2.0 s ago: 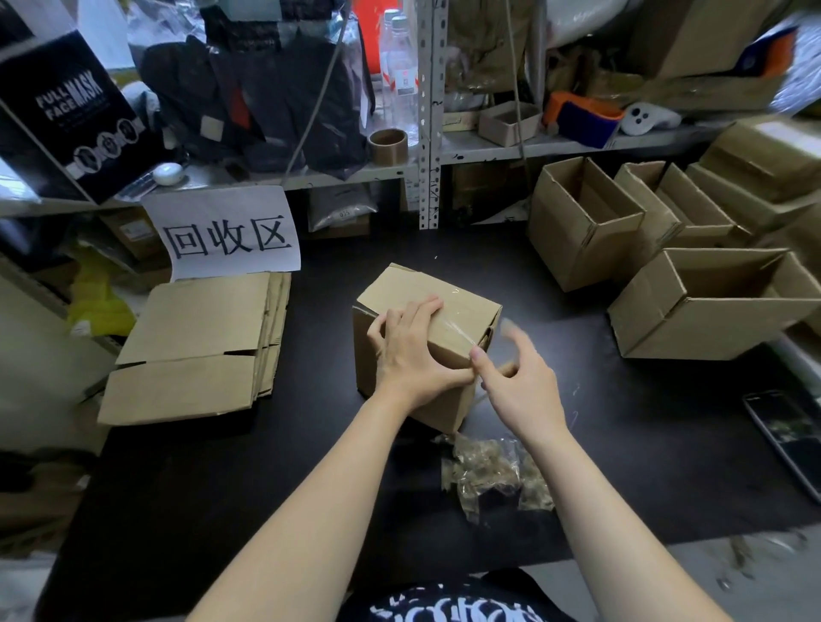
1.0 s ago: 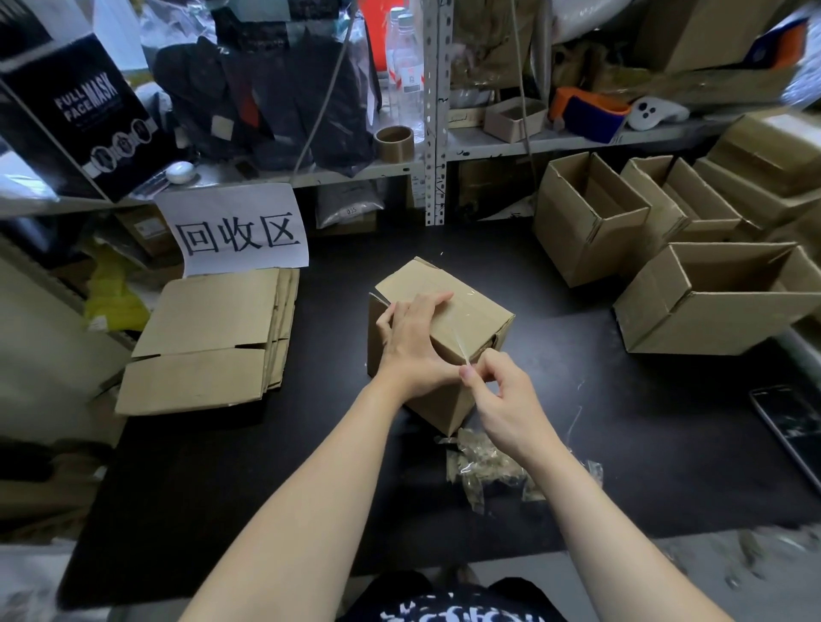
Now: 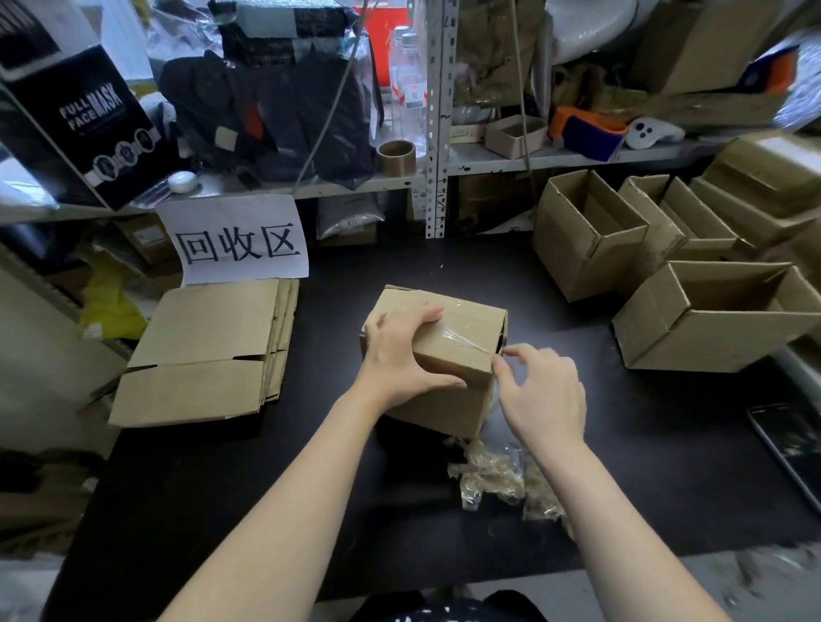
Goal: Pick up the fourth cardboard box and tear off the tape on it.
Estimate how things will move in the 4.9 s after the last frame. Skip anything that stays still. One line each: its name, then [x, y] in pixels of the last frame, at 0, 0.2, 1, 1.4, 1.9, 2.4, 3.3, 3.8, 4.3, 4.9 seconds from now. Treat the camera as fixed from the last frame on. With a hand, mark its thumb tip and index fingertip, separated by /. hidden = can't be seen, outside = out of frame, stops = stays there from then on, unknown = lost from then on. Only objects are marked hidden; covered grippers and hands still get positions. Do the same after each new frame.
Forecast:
small brown cardboard box: [435, 357] [439, 356] [433, 351] [420, 336] [376, 327] [355, 336] [365, 346] [357, 348] stops
strip of clear tape: [477, 346] [467, 340] [442, 329] [496, 345] [430, 352] [401, 338] [467, 366] [478, 403] [533, 428] [557, 464]
left hand: [465, 382]/[440, 311] [467, 377]/[442, 309] [449, 349]/[428, 300] [424, 312]/[410, 285] [347, 313]/[315, 280] [349, 315]/[318, 292] [361, 320]/[327, 294] [477, 408]/[476, 400] [521, 437]/[527, 428] [556, 468]/[547, 459]
right hand: [500, 356]/[508, 352] [481, 345]/[482, 337] [449, 330]/[444, 338] [508, 357]/[502, 346] [429, 360]/[435, 335] [407, 333]/[402, 344] [478, 368]/[467, 364] [472, 408]/[469, 399] [543, 430]/[540, 410] [566, 464]/[560, 447]

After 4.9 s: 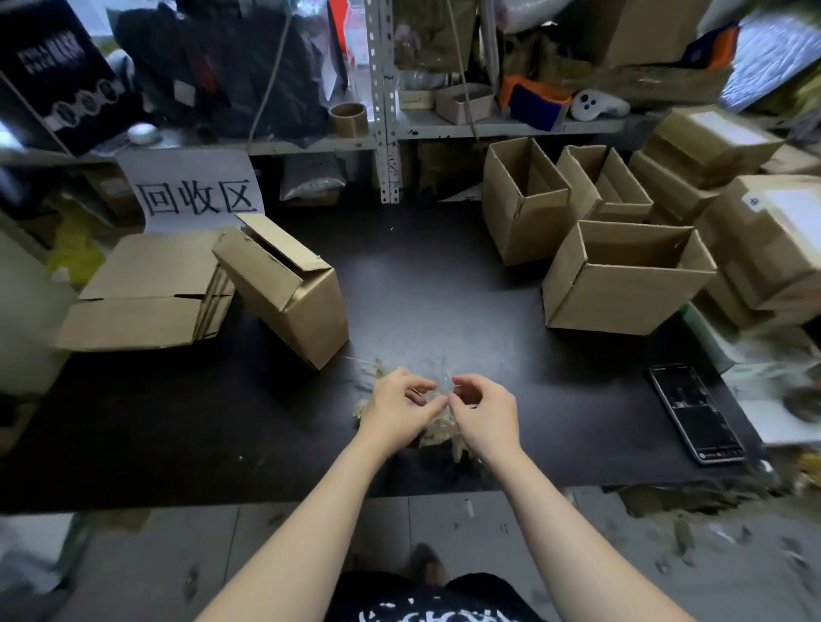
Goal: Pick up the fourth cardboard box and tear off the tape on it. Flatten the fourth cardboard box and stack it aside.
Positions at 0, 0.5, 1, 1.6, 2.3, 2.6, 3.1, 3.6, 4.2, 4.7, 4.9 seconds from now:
small brown cardboard box: [285, 290] [285, 290] [285, 290] [285, 290] [285, 290] [289, 288] [291, 255] [305, 267] [311, 284] [314, 294] [314, 296]
strip of clear tape: [444, 395] [434, 398] [417, 394] [383, 391] hidden hidden hidden hidden hidden hidden hidden
left hand: [441, 397]/[436, 391] [431, 402]/[427, 401] [416, 388]/[415, 389] [380, 414]/[393, 420] [312, 334]/[295, 332] [306, 300]/[258, 288] [238, 267]/[229, 255] [240, 264]/[245, 242] [282, 286]/[271, 258] [281, 301]/[277, 271] [275, 304]/[275, 275]
right hand: [452, 395]/[450, 381] [460, 384]/[467, 365] [449, 360]/[446, 338] [416, 350]/[410, 326] [357, 322]/[367, 291] [309, 289]/[333, 260] [301, 265]/[306, 248] [278, 297]/[281, 271] [321, 298]/[316, 276] [353, 304]/[328, 272] [356, 308]/[348, 267]

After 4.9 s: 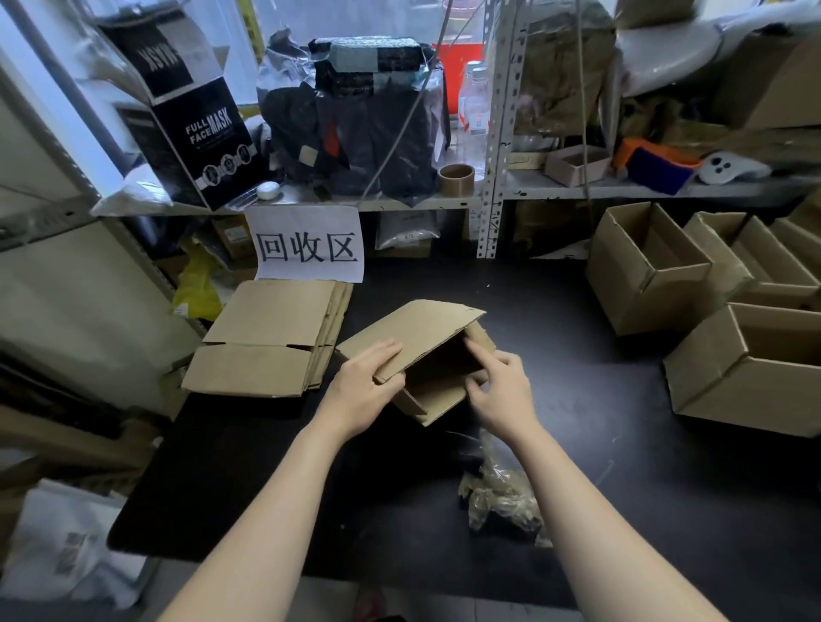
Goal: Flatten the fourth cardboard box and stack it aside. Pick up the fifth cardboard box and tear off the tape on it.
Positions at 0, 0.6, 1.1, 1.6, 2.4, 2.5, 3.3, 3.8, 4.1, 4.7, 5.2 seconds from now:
small brown cardboard box: [418, 357] [406, 374] [402, 380] [398, 324] [385, 340] [372, 340] [283, 341] [298, 346] [294, 341] [264, 338] [264, 338]
left hand: [399, 375]/[397, 342] [407, 429]/[394, 394] [360, 398]/[337, 381] [356, 350]/[326, 338] [303, 354]/[289, 340] [292, 362]/[277, 346] [187, 363]/[174, 353] [195, 360]/[184, 350] [217, 333]/[211, 308] [378, 373]/[368, 331] [551, 377]/[535, 329]
right hand: [474, 381]/[467, 337] [470, 387]/[472, 375] [448, 393]/[462, 372] [428, 357]/[455, 347] [396, 360]/[419, 333] [387, 360]/[410, 332] [276, 341]/[308, 320] [270, 352]/[303, 339] [279, 342]/[305, 326] [445, 382]/[469, 357] [631, 404]/[659, 382]

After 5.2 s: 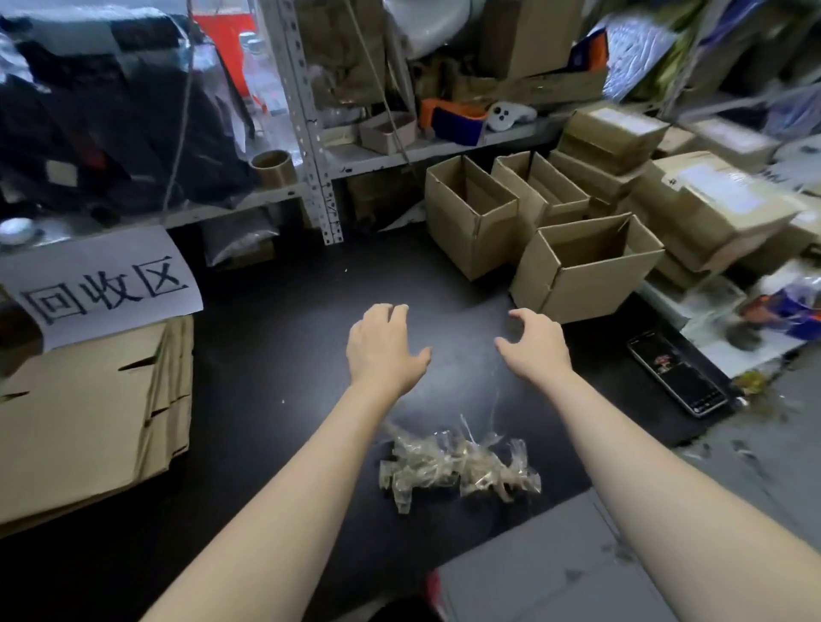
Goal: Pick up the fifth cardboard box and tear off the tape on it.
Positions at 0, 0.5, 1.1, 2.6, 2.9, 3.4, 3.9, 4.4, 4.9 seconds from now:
small brown cardboard box: [585, 268] [585, 268] [558, 264] [363, 300] [336, 319] [321, 356] [314, 331] [306, 327] [318, 334]
left hand: [428, 341]/[400, 301] [533, 313]/[506, 284] [541, 288]/[511, 270] [312, 370]/[284, 337] [289, 393]/[262, 356] [257, 413]/[246, 389] [289, 360]/[269, 324] [275, 341]/[263, 321] [252, 350]/[260, 359]
right hand: [497, 338]/[512, 311] [591, 306]/[623, 302] [585, 281]/[610, 263] [383, 332]/[414, 302] [370, 353]/[389, 321] [351, 374]/[368, 342] [320, 342]/[323, 315] [297, 362]/[306, 325] [304, 364]/[303, 338]

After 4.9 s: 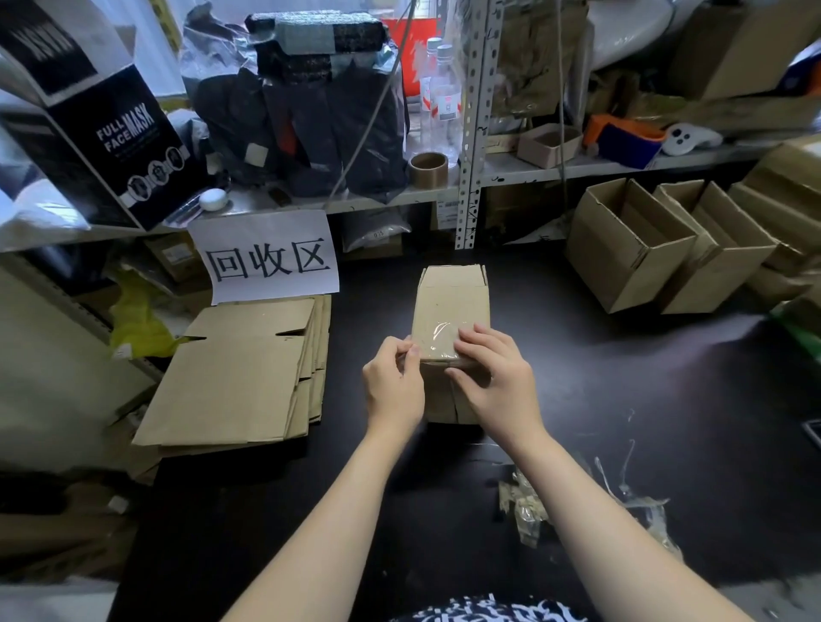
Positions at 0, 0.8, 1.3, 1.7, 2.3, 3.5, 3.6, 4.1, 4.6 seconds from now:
small brown cardboard box: [452, 340] [472, 340] [477, 337] [475, 334] [442, 335] [412, 353] stops
strip of clear tape: hidden hidden hidden hidden [450, 337] [460, 388] [462, 388] [462, 390] [489, 418]
left hand: [410, 348]/[415, 358] [439, 355]/[467, 342] [452, 348]/[452, 351] [447, 351]/[451, 348] [445, 333]/[432, 275] [439, 391]/[443, 368] [439, 392]/[443, 368] [440, 394]/[445, 371] [440, 379]/[441, 364]
right hand: [453, 372]/[458, 346] [492, 374]/[482, 344] [491, 371]/[486, 346] [499, 368]/[492, 335] [452, 343]/[451, 338] [487, 393]/[466, 385] [485, 394]/[468, 382] [467, 399]/[469, 392] [487, 413]/[485, 420]

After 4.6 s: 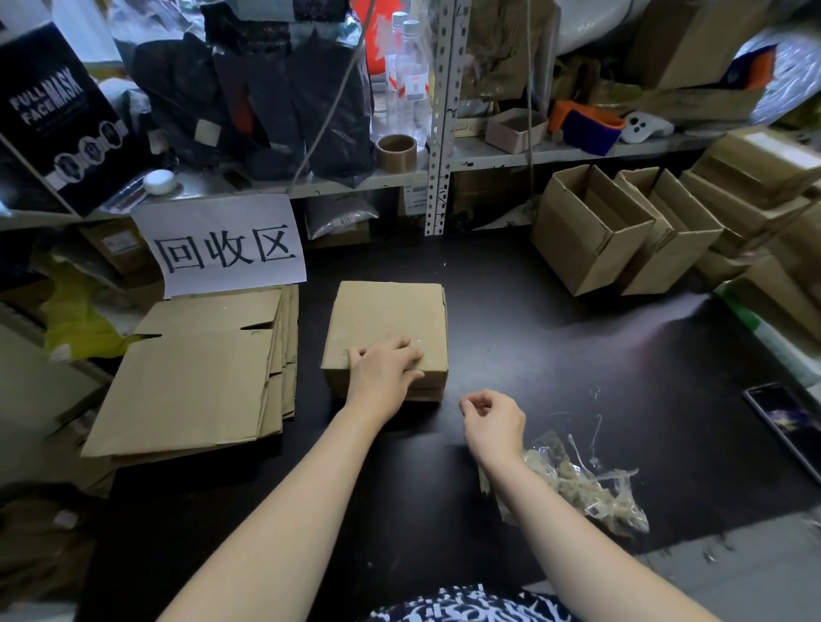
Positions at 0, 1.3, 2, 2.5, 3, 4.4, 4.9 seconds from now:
small brown cardboard box: [386, 340] [439, 316] [447, 323] [450, 324] [450, 322] [469, 327] [439, 306]
strip of clear tape: [467, 404] [478, 318] [513, 330] [506, 335] [504, 337] [513, 343] [489, 429]
left hand: [418, 368]/[419, 353] [429, 328]/[432, 276] [462, 353]/[466, 320] [463, 355]/[469, 321] [464, 355]/[468, 322] [457, 355]/[471, 333] [418, 337]/[418, 305]
right hand: [466, 400]/[464, 407] [498, 316]/[494, 315] [521, 340]/[542, 329] [513, 353]/[513, 334] [519, 344]/[508, 341] [536, 338]/[528, 335] [492, 417]/[486, 415]

